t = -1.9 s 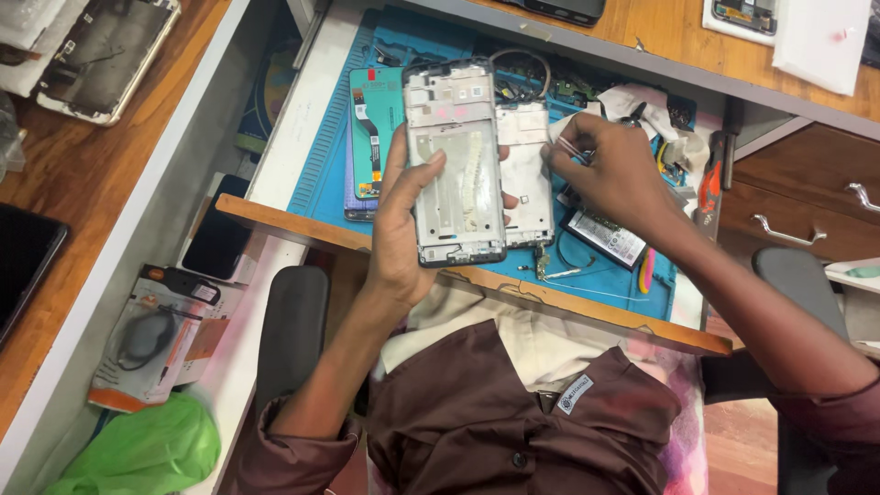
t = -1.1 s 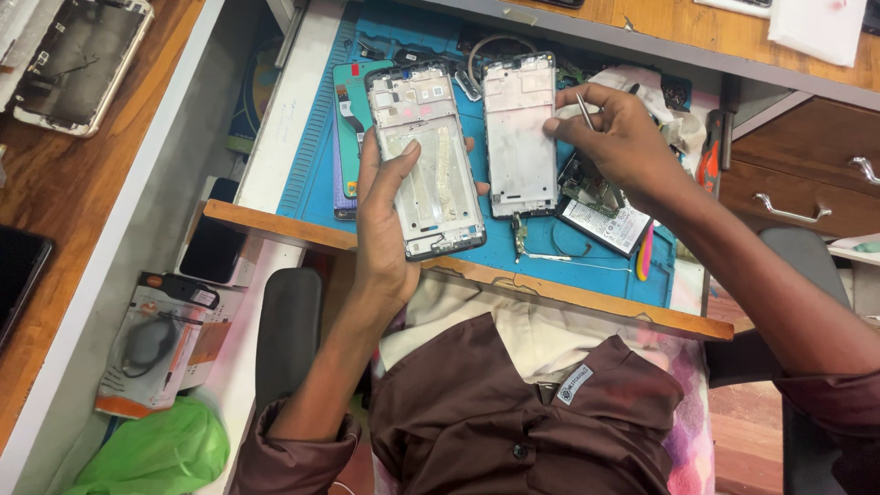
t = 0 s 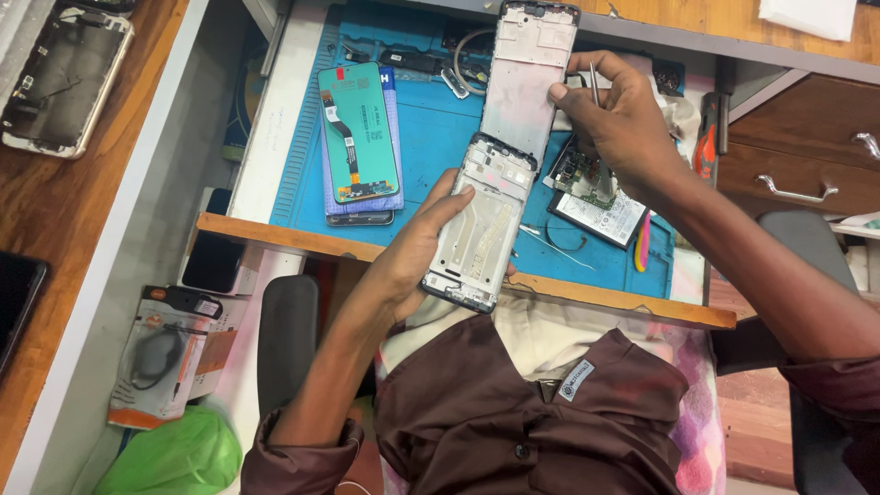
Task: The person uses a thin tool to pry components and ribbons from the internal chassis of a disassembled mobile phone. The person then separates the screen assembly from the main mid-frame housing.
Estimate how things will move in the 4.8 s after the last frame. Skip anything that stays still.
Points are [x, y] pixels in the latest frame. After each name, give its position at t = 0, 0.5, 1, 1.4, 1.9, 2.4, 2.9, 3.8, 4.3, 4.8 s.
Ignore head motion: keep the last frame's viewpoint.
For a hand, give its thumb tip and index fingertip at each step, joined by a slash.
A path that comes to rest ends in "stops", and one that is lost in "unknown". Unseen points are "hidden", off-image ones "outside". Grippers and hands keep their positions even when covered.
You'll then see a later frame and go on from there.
grey phone mid-frame with recessed battery bay: [480, 223] [485, 230] [525, 274] [524, 276] [510, 261] [436, 176] [471, 227] stops
white flat phone chassis with black rim: [527, 85] [527, 76] [518, 86] [524, 75] [539, 69] [581, 130] [529, 217] [517, 217] stops
thin metal tweezers: [598, 117] [602, 111] [590, 119] [591, 115] [610, 105] [672, 164] [625, 219] [577, 284] [577, 278] [584, 265]
left hand: [465, 192]/[483, 166] [475, 196]/[492, 173] [519, 241]/[531, 223] [519, 242]/[537, 221] [498, 229]/[512, 207] [378, 130]/[458, 116] [498, 207]/[516, 207] [496, 201]/[510, 199] [496, 202]/[510, 198] [503, 209]/[509, 202]
right hand: [552, 95]/[554, 78] [555, 87]/[561, 65] [544, 98]/[552, 72] [547, 90]/[561, 62] [568, 71]/[577, 45] [625, 131]/[630, 98] [572, 205]/[559, 172] [524, 290]/[507, 273] [526, 287]/[508, 264] [520, 294]/[516, 270]

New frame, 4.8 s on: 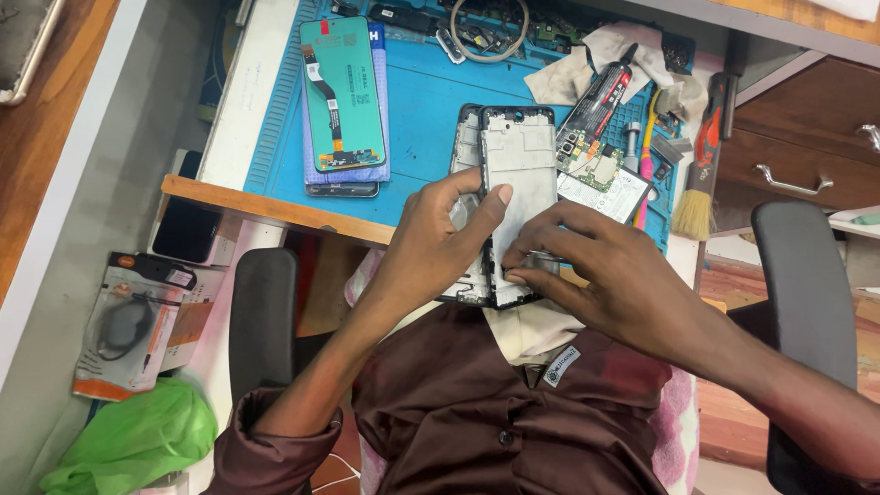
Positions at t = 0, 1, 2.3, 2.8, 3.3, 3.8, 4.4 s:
grey phone mid-frame with recessed battery bay: [469, 206] [466, 204] [489, 212] [490, 219] [476, 214] [443, 193] [449, 197]
white flat phone chassis with black rim: [521, 205] [524, 202] [552, 222] [553, 228] [540, 227] [501, 199] [508, 208]
thin metal tweezers: [590, 259] [605, 233] [656, 212] [650, 215] [680, 174] [731, 142] [717, 150]
tiny black phone component: [514, 258] [531, 246] [608, 199] [605, 189] [641, 142] [713, 84] [669, 102]
left hand: [507, 194]/[513, 186] [508, 194]/[517, 185] [537, 227]/[544, 213] [539, 232]/[552, 210] [521, 216]/[529, 217] [475, 172]/[489, 169] [487, 186]/[500, 178]
right hand: [520, 286]/[517, 260] [546, 259]/[533, 230] [611, 204]/[610, 186] [609, 202]/[599, 180] [643, 148]/[639, 140] [708, 88]/[705, 81] [679, 115]/[675, 99]

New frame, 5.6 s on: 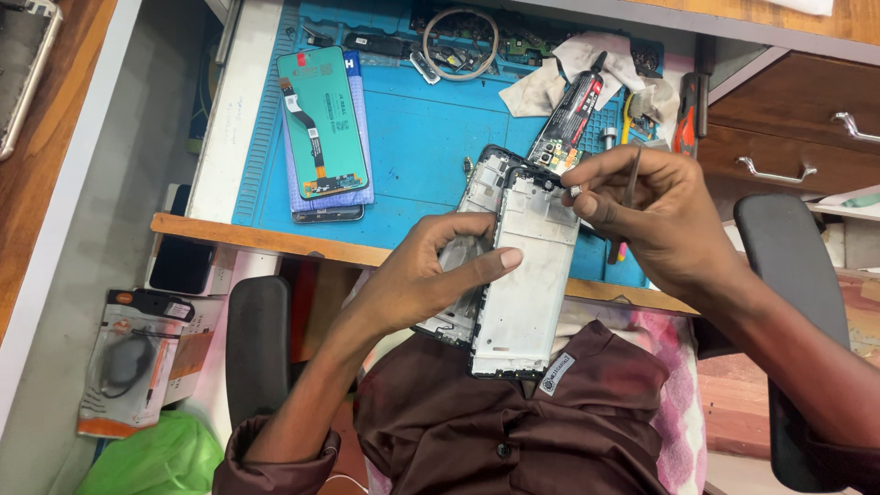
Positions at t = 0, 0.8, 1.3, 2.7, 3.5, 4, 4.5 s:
grey phone mid-frame with recessed battery bay: [474, 247] [468, 242] [461, 243] [411, 218] [410, 212] stops
white flat phone chassis with black rim: [527, 272] [522, 263] [516, 264] [534, 210] [516, 243] [503, 251] [500, 261]
thin metal tweezers: [626, 203] [623, 211] [618, 213] [615, 228] [603, 249] [590, 248] [580, 250]
tiny black phone component: [573, 191] [570, 173] [577, 172] [564, 214] [538, 239] [529, 248] [529, 251]
left hand: [516, 259]/[523, 257] [508, 249]/[512, 241] [505, 246]/[513, 238] [432, 197]/[434, 191] [389, 178]/[380, 146] [432, 195]/[431, 166] [516, 271]/[523, 241]
right hand: [578, 203]/[573, 183] [587, 180]/[564, 165] [586, 188]/[567, 170] [569, 219]/[554, 217] [550, 248]/[532, 234] [535, 255]/[516, 249] [531, 257]/[524, 253]

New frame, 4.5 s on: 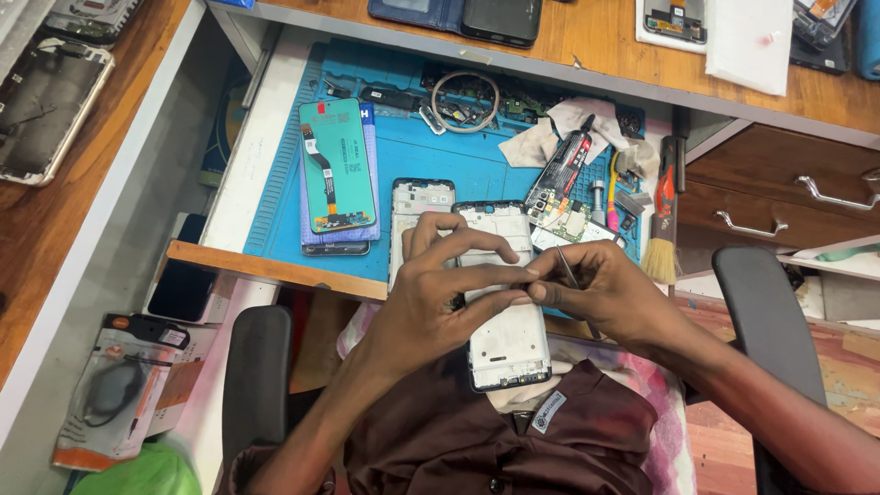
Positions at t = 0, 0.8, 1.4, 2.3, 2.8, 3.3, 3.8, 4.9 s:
left hand: [522, 306]/[528, 278] [510, 294]/[513, 273] [510, 293]/[515, 269] [512, 294]/[514, 274] [511, 300]/[513, 277] [509, 298]/[513, 281] [508, 300]/[511, 274] [505, 300]/[504, 280]

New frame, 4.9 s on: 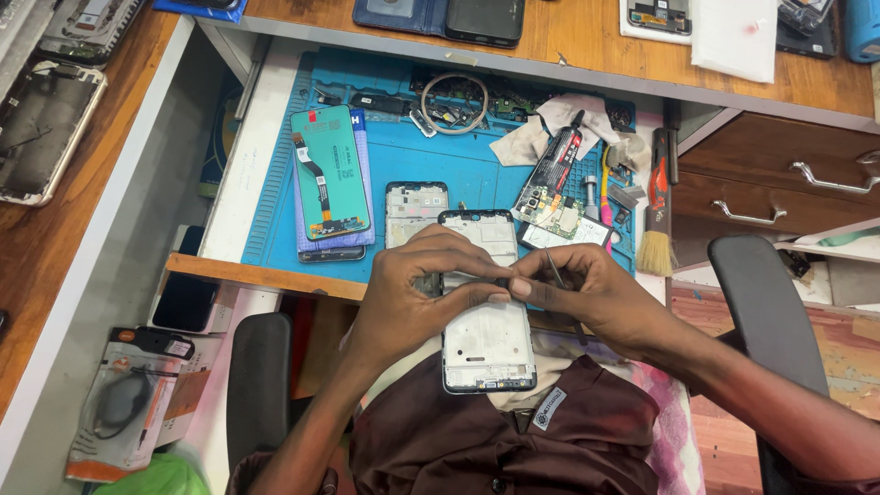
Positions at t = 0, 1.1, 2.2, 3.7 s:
white flat phone chassis with black rim: [485, 301] [488, 298] [501, 261] [490, 275]
right hand: [519, 288]/[509, 293] [520, 289]/[510, 294] [522, 287]/[516, 271] [525, 277]/[513, 282]

